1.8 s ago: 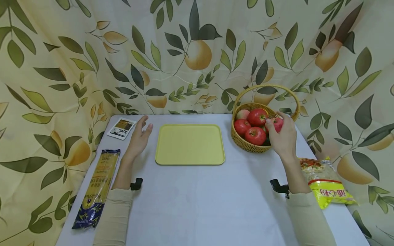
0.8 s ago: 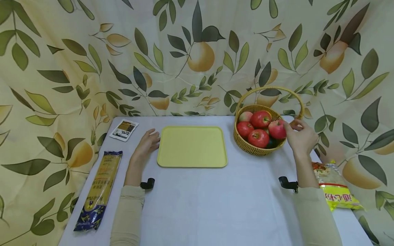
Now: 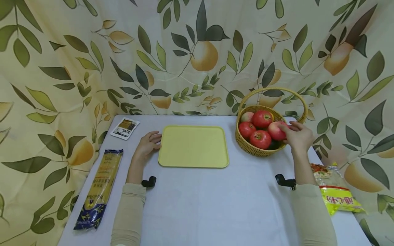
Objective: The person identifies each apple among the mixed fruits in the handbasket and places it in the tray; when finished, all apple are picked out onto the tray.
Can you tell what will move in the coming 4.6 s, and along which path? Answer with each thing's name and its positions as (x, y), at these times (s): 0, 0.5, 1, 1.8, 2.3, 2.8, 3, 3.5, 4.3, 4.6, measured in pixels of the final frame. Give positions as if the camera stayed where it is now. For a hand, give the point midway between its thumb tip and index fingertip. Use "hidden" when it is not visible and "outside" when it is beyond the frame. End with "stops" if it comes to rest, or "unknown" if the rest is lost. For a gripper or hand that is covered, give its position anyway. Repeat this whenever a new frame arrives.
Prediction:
pinkish-red apple: (278, 131) (279, 130) (276, 124) (255, 117) (235, 115) (213, 118) (208, 119) (192, 120) (180, 127) (176, 130)
right hand: (292, 123) (294, 122) (291, 116) (269, 109) (249, 107) (226, 109) (219, 110) (203, 112) (190, 120) (186, 123)

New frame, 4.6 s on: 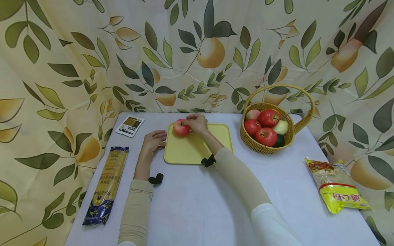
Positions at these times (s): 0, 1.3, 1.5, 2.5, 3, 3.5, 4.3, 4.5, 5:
red apple: (266, 137) (266, 137) (266, 137) (266, 137) (267, 137) (267, 136) (262, 127) (257, 126) (246, 123)
right hand: (191, 121) (225, 109) (235, 108) (273, 122) (277, 130) (278, 128) (273, 119) (270, 118) (260, 115)

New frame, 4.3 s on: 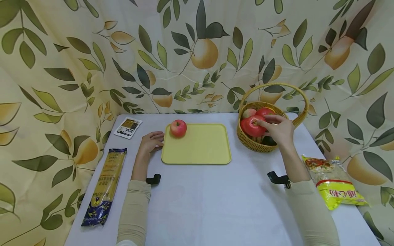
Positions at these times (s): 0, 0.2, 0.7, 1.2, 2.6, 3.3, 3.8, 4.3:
red apple: (257, 126) (251, 125) (241, 122) (231, 121) (202, 127) stops
right hand: (268, 117) (264, 116) (254, 114) (243, 113) (213, 121) (221, 115) (239, 108) (261, 102)

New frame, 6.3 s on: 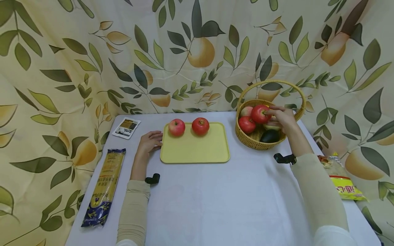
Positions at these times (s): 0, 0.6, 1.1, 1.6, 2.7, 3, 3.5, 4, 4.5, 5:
red apple: (261, 114) (249, 111) (227, 113) (205, 121) (181, 141) (179, 146) stops
right hand: (274, 108) (263, 107) (241, 109) (219, 115) (193, 136) (189, 140) (190, 139) (206, 127) (226, 112) (241, 107)

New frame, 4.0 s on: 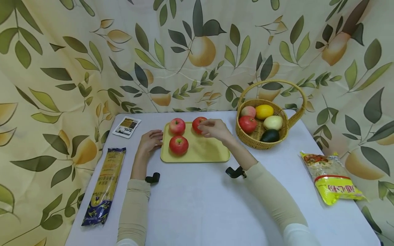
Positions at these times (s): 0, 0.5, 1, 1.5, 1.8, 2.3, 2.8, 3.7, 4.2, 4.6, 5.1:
red apple: (247, 124) (247, 124) (247, 124) (247, 124) (247, 124) (248, 124) (248, 126) (248, 126) (250, 123) (250, 122) (236, 126)
right hand: (206, 126) (227, 111) (242, 106) (256, 109) (259, 114) (258, 119) (256, 120) (256, 119) (258, 116) (258, 114) (245, 118)

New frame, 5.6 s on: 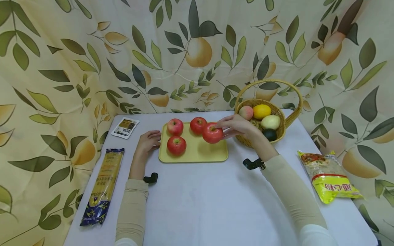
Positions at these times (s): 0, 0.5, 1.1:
red apple: (213, 133) (202, 139) (201, 144)
right hand: (223, 125) (213, 132) (211, 137)

